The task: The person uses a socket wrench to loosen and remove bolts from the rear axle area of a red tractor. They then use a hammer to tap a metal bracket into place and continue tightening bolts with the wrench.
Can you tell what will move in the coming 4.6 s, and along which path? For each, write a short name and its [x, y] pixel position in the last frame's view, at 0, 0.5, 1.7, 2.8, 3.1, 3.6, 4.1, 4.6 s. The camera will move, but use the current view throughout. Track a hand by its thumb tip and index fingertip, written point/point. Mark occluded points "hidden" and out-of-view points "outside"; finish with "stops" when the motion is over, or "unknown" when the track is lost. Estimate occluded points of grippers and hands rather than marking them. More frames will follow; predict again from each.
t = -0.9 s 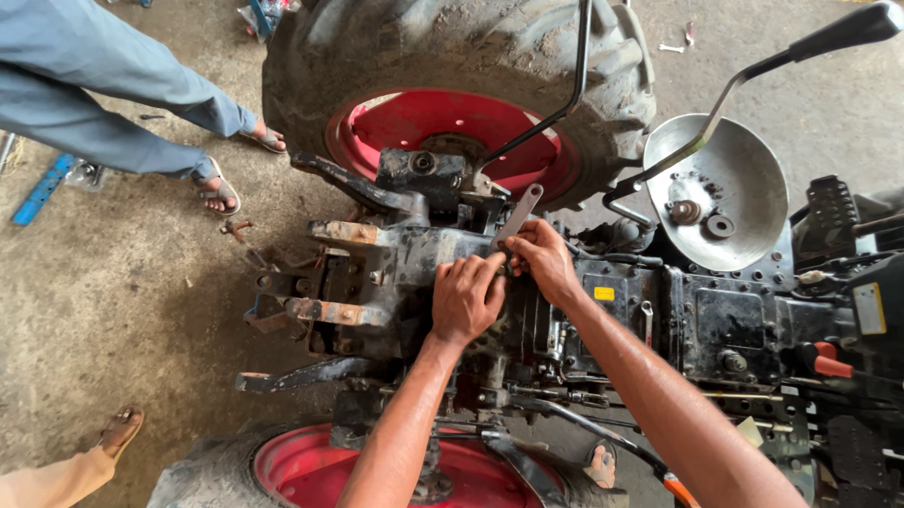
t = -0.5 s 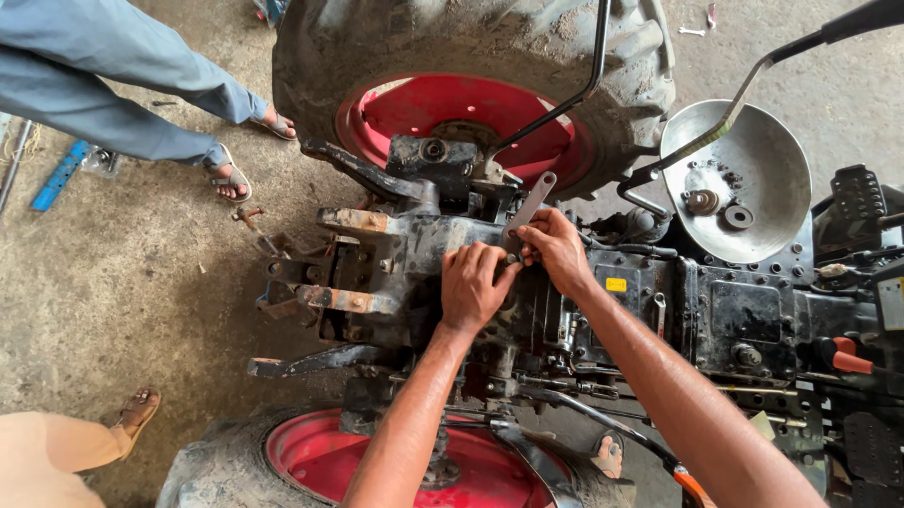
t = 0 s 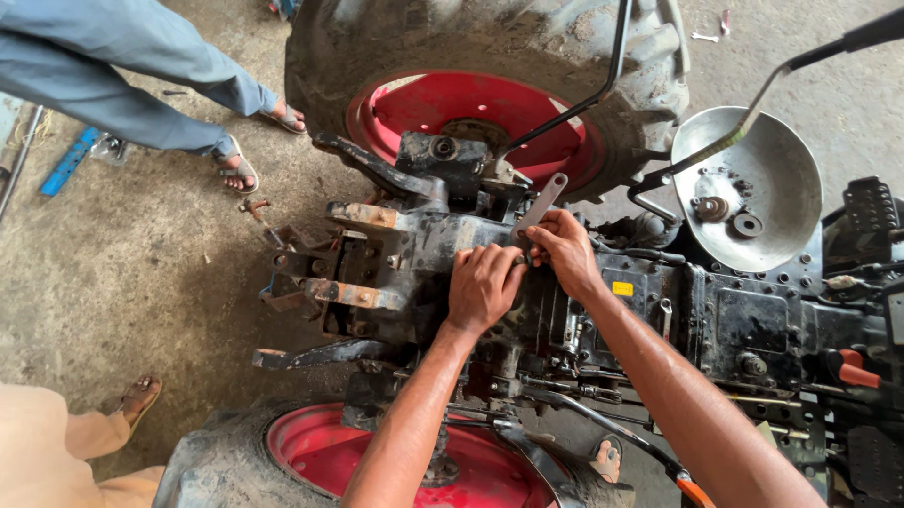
flat metal bracket with end hole: [540, 206] [524, 211] [553, 199] [667, 207] [819, 364] [821, 293] outside outside
left hand: [523, 263]/[519, 247] [520, 266]/[511, 241] [519, 262]/[508, 247] [510, 250]/[495, 247] [507, 250]/[491, 248] [575, 312]/[556, 308] [802, 286]/[788, 274] [818, 232]/[796, 212]
right hand: [533, 227]/[535, 218] [530, 226]/[533, 218] [520, 226]/[522, 219] [586, 232]/[582, 225] [722, 347]/[711, 342] [731, 288]/[728, 277] [763, 269]/[751, 273] [727, 370]/[710, 365]

